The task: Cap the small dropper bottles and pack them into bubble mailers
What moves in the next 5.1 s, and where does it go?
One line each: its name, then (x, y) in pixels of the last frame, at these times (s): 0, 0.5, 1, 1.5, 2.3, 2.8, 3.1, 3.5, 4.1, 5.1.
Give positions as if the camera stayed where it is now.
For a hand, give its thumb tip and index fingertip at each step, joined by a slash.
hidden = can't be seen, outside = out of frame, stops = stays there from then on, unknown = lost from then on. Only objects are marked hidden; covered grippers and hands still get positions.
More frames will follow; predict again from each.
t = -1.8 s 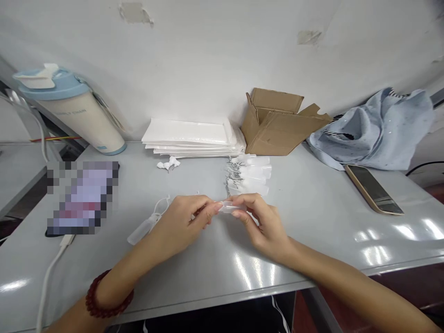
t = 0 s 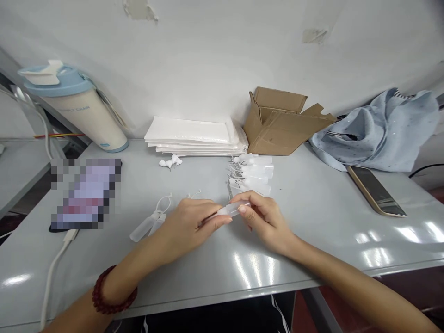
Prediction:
small translucent dropper bottle: (232, 209) (230, 208) (235, 212) (254, 222) (254, 222) (254, 222) (254, 222) hidden hidden hidden
small translucent dropper bottle: hidden hidden (191, 222) (191, 222) (203, 222) (215, 223) (219, 220) (222, 216) stops
left hand: (227, 214)/(212, 230) (218, 207)/(217, 207) (171, 173)/(180, 164) (170, 175)/(185, 164) (184, 181)/(191, 178) (204, 191)/(201, 193) (208, 211)/(206, 215) (215, 196)/(214, 207) (217, 200)/(216, 210) (215, 206)/(212, 214)
right hand: (238, 205)/(231, 207) (233, 211)/(235, 209) (236, 214)/(237, 216) (204, 257)/(191, 229) (205, 245)/(201, 239) (213, 233)/(213, 220) (221, 228)/(223, 222) (226, 227)/(227, 224) (230, 219)/(226, 215) (229, 219)/(222, 221)

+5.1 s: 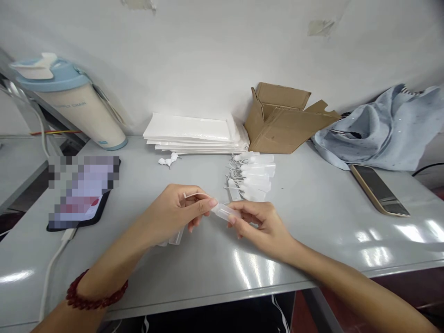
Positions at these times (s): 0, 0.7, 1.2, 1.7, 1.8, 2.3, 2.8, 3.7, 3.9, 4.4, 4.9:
small translucent dropper bottle: (225, 213) (227, 212) (227, 210) (229, 208) (229, 207) (233, 205) (232, 208) (230, 212) (232, 209) (226, 219) (226, 224)
left hand: (216, 205)/(213, 214) (219, 205)/(211, 220) (219, 209)/(219, 210) (221, 206)/(215, 216) (223, 208)/(222, 211) (221, 204)/(213, 227) (224, 213)/(209, 231) (226, 215)/(211, 231) (220, 204)/(215, 215) (164, 173)/(172, 159) (163, 175)/(167, 169)
right hand: (230, 219)/(223, 221) (233, 221)/(223, 215) (233, 213)/(222, 215) (237, 213)/(228, 209) (238, 206)/(229, 214) (241, 210)/(230, 203) (240, 201)/(235, 216) (236, 208)/(227, 220) (235, 213)/(227, 213) (231, 217)/(230, 220) (188, 245)/(196, 255)

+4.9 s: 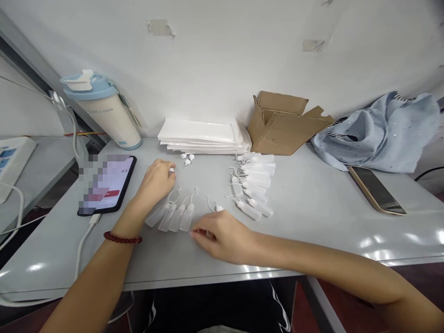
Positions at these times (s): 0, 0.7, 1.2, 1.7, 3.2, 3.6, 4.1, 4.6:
small translucent dropper bottle: (187, 218) (193, 207) (231, 180) (228, 196) (231, 187) (229, 188) (232, 188) (235, 190)
white needle-tip cap: (171, 170) (173, 177) (204, 180) (227, 185) (220, 184) (219, 186) stops
left hand: (174, 172)/(177, 167) (167, 178)/(174, 175) (206, 180)/(204, 177) (226, 185)/(226, 181) (220, 180)/(220, 180) (223, 187)/(222, 185) (222, 184)/(218, 180) (224, 191)/(220, 186)
right hand: (197, 230)/(204, 240) (191, 211)/(206, 220) (225, 185)/(234, 188) (223, 201)/(234, 200) (232, 193)/(232, 187) (234, 193)/(232, 189) (230, 194)/(232, 187) (227, 196)/(230, 192)

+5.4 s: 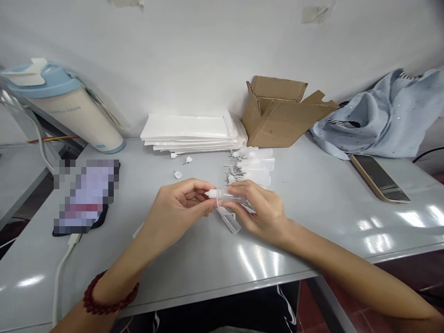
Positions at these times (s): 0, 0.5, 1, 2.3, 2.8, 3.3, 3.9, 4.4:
white needle-tip cap: (212, 193) (212, 199) (213, 195) (215, 200) (220, 198) (220, 199) (222, 200) (221, 194)
left hand: (222, 201)/(217, 194) (217, 190)/(214, 212) (220, 198)/(218, 195) (218, 194)/(213, 222) (221, 197)/(219, 209) (219, 198)/(213, 217) (225, 206)/(223, 203) (169, 175)/(181, 171)
right hand: (227, 203)/(228, 196) (229, 203)/(226, 200) (227, 202)/(226, 196) (228, 206)/(227, 201) (229, 203)/(228, 197) (233, 201)/(228, 197) (232, 190)/(232, 201) (227, 203)/(232, 201)

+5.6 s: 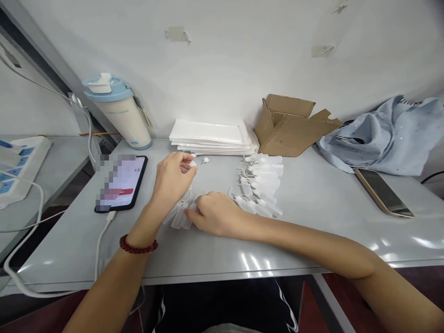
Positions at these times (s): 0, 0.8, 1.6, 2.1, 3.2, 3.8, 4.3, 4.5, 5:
small translucent dropper bottle: (188, 218) (237, 187) (253, 193) (250, 192) (245, 190) (242, 191) (247, 187) (248, 193) (249, 196)
white needle-tip cap: (193, 165) (210, 170) (242, 189) (241, 188) (238, 186) (235, 188) (239, 184) (238, 188) (240, 190)
left hand: (194, 166)/(195, 160) (216, 174)/(214, 170) (241, 198)/(245, 191) (239, 195)/(242, 191) (241, 193)/(234, 169) (238, 192)/(231, 201) (238, 187)/(231, 202) (239, 188)/(233, 200) (238, 191)/(227, 209)
right hand: (189, 212)/(203, 222) (237, 194)/(241, 200) (251, 192)/(246, 201) (247, 184)/(250, 191) (246, 186)/(256, 207) (248, 186)/(252, 203) (244, 193)/(241, 187) (245, 197)/(239, 197) (244, 203)/(240, 203)

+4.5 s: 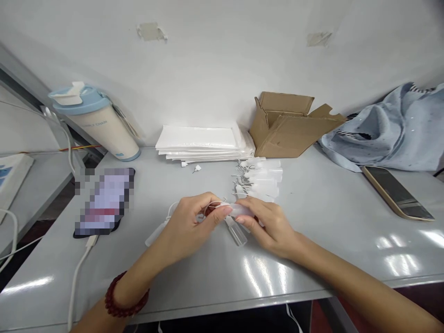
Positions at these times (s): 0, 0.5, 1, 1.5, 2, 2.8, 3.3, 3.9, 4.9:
small translucent dropper bottle: (239, 211) (242, 215) (237, 216) (237, 209) (242, 214) (245, 211) (251, 212) (247, 217) (233, 225)
white needle-tip cap: (227, 208) (228, 211) (226, 212) (227, 205) (229, 212) (233, 208) (238, 207) (238, 208) hidden
white needle-tip cap: (198, 167) (198, 167) (198, 167) (198, 167) (198, 167) (198, 167) (198, 167) (187, 167) (164, 160)
left hand: (230, 205)/(225, 217) (229, 207)/(218, 230) (232, 212)/(214, 236) (231, 207)/(229, 218) (228, 210)/(224, 223) (201, 188)/(201, 177) (205, 181)/(204, 172) (190, 172)/(193, 170) (162, 159)/(163, 164)
right hand: (238, 215)/(232, 212) (236, 222)/(234, 219) (237, 213)/(239, 230) (239, 203)/(241, 224) (240, 202)/(256, 230) (241, 210)/(248, 215) (248, 209)/(253, 211) (244, 204)/(247, 208) (155, 237)/(165, 230)

